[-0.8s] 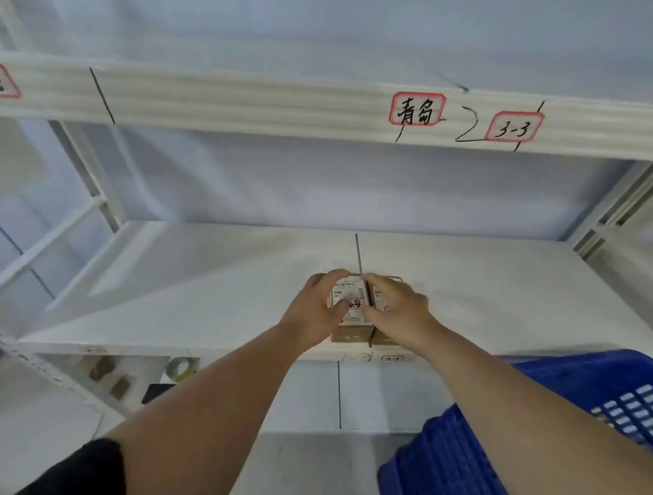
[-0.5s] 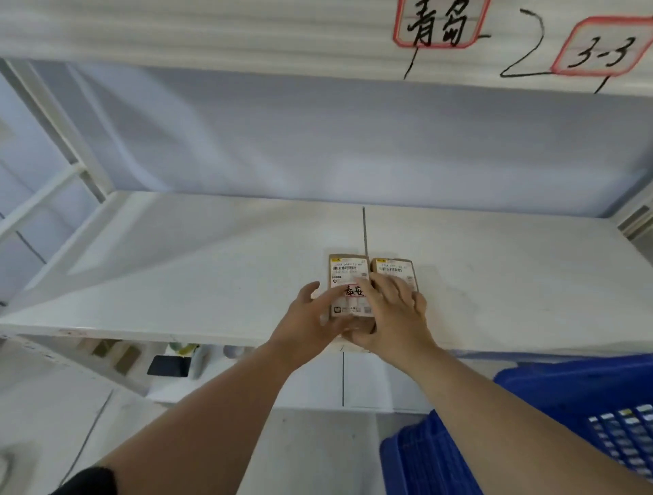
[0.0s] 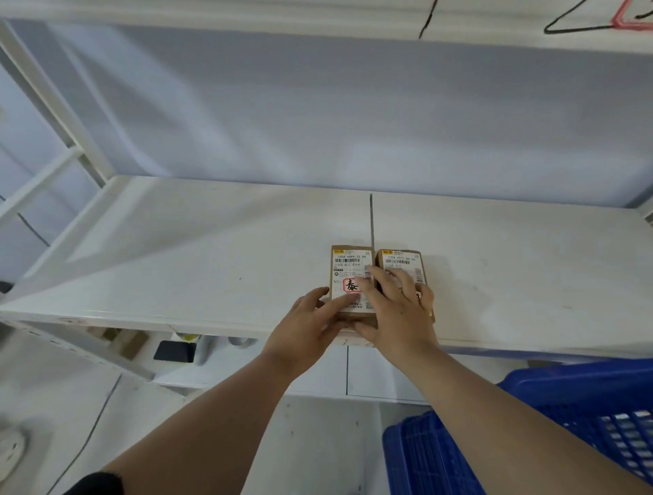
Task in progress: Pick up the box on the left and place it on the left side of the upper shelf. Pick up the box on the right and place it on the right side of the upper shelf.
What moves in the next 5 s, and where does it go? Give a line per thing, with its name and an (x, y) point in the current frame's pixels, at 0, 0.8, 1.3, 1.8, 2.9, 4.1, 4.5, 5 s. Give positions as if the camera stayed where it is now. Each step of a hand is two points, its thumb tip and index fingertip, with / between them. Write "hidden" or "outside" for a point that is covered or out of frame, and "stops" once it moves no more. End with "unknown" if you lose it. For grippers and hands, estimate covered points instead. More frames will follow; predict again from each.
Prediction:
small cardboard box labeled 泰安: (352, 280) (342, 278) (336, 279) (326, 277) outside outside stops
left hand: (339, 321)/(353, 290) (330, 316)/(325, 273) (321, 322)/(315, 283) (299, 339)/(291, 289) unknown
right hand: (353, 324)/(359, 280) (349, 315)/(367, 273) (333, 323)/(356, 284) (313, 340)/(341, 288) unknown

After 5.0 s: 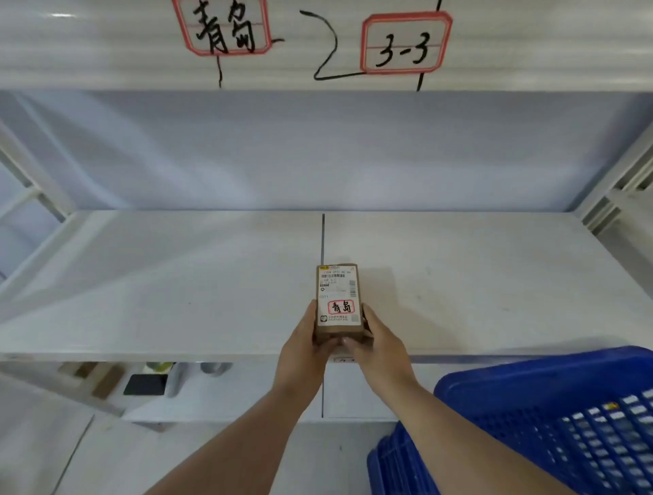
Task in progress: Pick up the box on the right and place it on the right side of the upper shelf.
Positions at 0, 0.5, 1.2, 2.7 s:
small cardboard box labeled 青岛: (339, 300) (330, 285) (281, 305) outside
left hand: (330, 344)/(335, 301) (322, 332)/(321, 289) (208, 457)/(165, 345) outside
right hand: (349, 340)/(350, 302) (336, 331)/(344, 289) (253, 466)/(271, 369) outside

